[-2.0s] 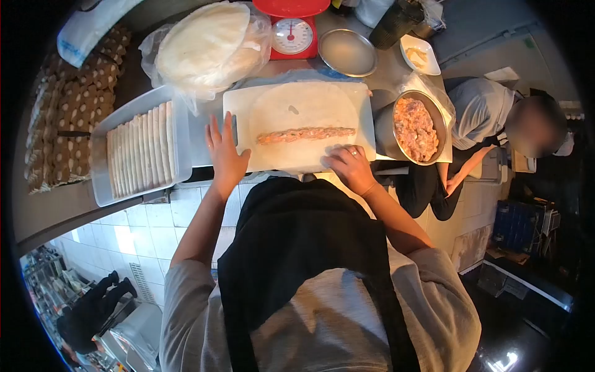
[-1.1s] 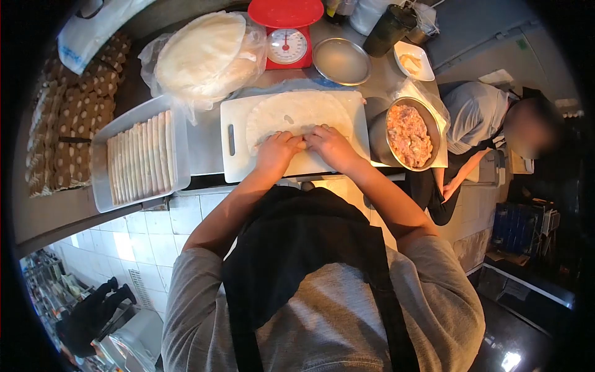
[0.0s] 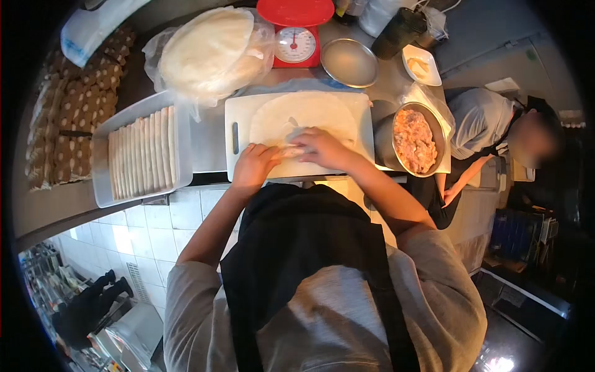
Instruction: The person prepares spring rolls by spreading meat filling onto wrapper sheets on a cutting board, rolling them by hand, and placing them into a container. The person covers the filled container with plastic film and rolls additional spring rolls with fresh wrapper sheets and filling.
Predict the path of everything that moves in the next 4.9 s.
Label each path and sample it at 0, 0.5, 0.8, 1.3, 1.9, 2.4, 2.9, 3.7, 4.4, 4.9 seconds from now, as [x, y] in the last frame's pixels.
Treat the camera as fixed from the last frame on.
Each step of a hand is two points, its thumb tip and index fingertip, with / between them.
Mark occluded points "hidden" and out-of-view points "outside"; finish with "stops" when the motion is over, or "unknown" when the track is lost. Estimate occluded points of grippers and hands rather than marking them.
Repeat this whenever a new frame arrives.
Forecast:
spring roll (wrapper with meat filling): [294, 149] [309, 149] [305, 153] [295, 157] [304, 156] [305, 156] [308, 157] [305, 160] [305, 146] [303, 128]
left hand: [278, 164]/[276, 151] [295, 159]/[297, 145] [294, 166]/[296, 150] [280, 169]/[279, 155] [295, 127]/[300, 111] unknown
right hand: [303, 159]/[296, 145] [330, 156]/[325, 143] [320, 162]/[316, 149] [307, 165]/[301, 151] [323, 166]/[321, 151] [283, 173]/[277, 158] [327, 164]/[321, 151] [313, 168]/[311, 153] [320, 172]/[311, 148] [313, 159]/[310, 123]

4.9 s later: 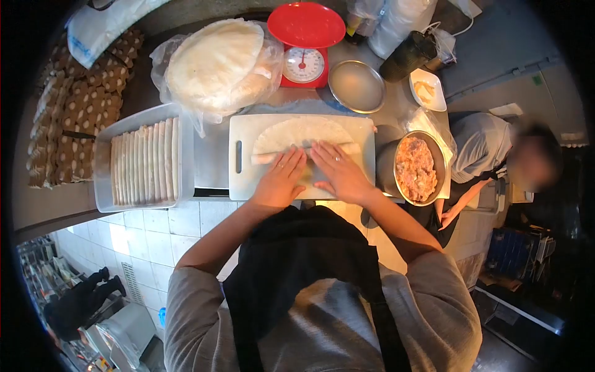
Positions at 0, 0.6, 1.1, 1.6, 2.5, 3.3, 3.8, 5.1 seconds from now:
spring roll (wrapper with meat filling): [307, 153] [302, 128] [301, 140] [304, 152] [294, 155] [307, 155] [305, 134] [344, 165]
left hand: [302, 185]/[304, 152] [289, 147]/[293, 122] [291, 150]/[295, 137] [277, 165]/[278, 150] [277, 165]/[275, 150] [284, 167]/[280, 145] [293, 119]/[299, 108] [368, 175]/[353, 161]
right hand: [315, 185]/[314, 149] [312, 148]/[310, 119] [310, 149]/[306, 137] [334, 117]/[342, 100] [323, 108]/[338, 88] [334, 157]/[345, 137] [327, 138]/[333, 118] [339, 218]/[352, 171]

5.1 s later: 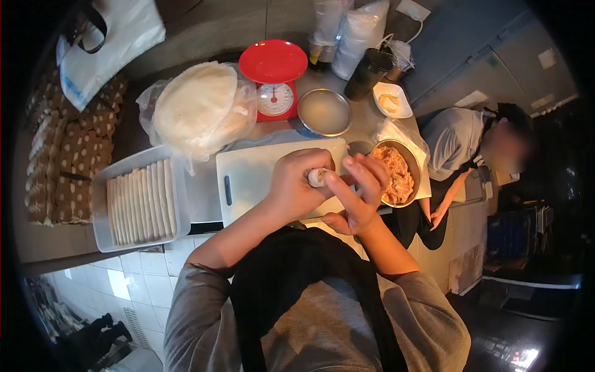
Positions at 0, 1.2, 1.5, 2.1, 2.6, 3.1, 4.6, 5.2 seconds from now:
spring roll (wrapper with meat filling): [317, 178] [328, 184] [331, 185] [318, 187] [321, 183] [331, 190] [304, 161] [301, 192]
left hand: [339, 183]/[324, 173] [364, 211]/[353, 204] [357, 193]/[345, 189] [284, 183]/[293, 179] [339, 193]/[332, 188] [348, 205]/[339, 196] [326, 148]/[320, 154] [244, 198]/[238, 192]
right hand: [319, 221]/[322, 180] [355, 230]/[344, 198] [338, 220]/[331, 183] [350, 187]/[338, 171] [318, 217]/[324, 191] [354, 211]/[344, 191] [325, 193]/[323, 155] [303, 199]/[294, 185]

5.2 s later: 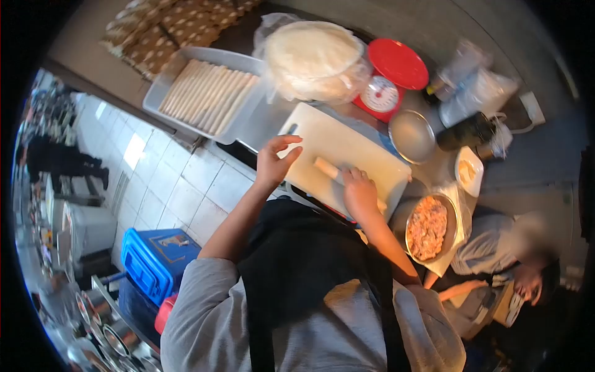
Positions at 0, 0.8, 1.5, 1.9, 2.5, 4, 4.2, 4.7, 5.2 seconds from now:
spring roll (wrapper with meat filling): [348, 183] [201, 70] [225, 93] [228, 98] [243, 88] stops
left hand: [299, 149]/[298, 141] [232, 108]/[234, 106] [224, 101]/[227, 101] [248, 96]/[252, 96] [233, 111]/[245, 105] [325, 67]/[325, 61] [327, 61]/[330, 53] [325, 43]/[326, 51] [324, 58]/[322, 58]
right hand: [344, 190]/[346, 173] [222, 76]/[230, 74] [233, 115]/[248, 107] [235, 127]/[245, 122] [220, 113]/[235, 103] [417, 222]/[423, 213] [414, 215]/[422, 205] [390, 189]/[398, 178] [324, 78]/[324, 69]

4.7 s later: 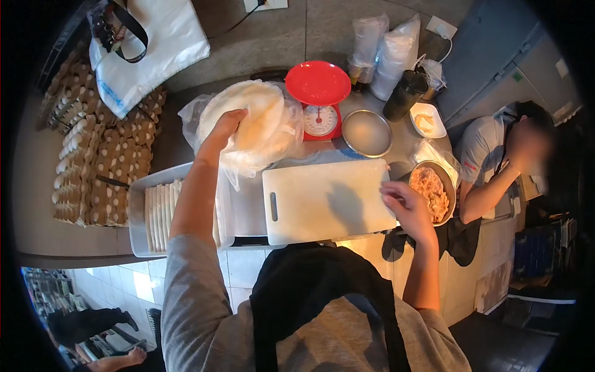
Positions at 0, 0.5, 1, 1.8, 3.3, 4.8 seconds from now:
thin round wrapper sheet: [244, 117] [239, 111] [241, 114] [163, 94] [325, 201] [325, 197]
left hand: [248, 110]/[252, 114] [256, 123]/[255, 123] [246, 114]/[248, 115] [138, 93]/[137, 88] [298, 185]/[288, 179] [412, 196]/[405, 176]
right hand: [384, 199]/[383, 185] [270, 143]/[264, 135] [267, 140]/[263, 139] [273, 131]/[263, 118] [363, 201]/[371, 195] [430, 185]/[434, 176]

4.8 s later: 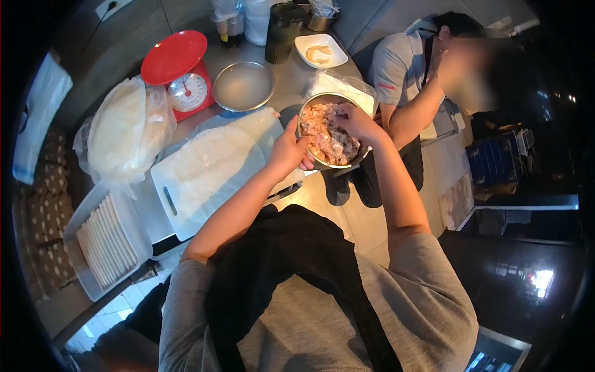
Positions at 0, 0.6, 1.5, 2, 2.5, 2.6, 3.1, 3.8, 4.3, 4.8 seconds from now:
portion of minced meat filling: hidden [327, 122] [165, 55] [165, 57] [167, 62] [163, 62] [217, 176] [233, 173] [222, 176] [213, 179]
left hand: [307, 138]/[295, 117] [308, 136]/[293, 120] [171, 187]/[153, 179] [173, 187]/[156, 178] [171, 188]/[155, 179] [172, 188]/[156, 179] [219, 187]/[206, 155] [233, 185]/[233, 161] [212, 191]/[215, 172] [211, 185]/[212, 174]
right hand: [334, 118]/[337, 107] [334, 140]/[322, 120] [166, 53]/[158, 49] [165, 48]/[164, 45] [165, 68]/[161, 55] [159, 75]/[157, 63] [227, 185]/[220, 170] [236, 180]/[235, 174] [339, 126]/[336, 120] [222, 186]/[215, 181]

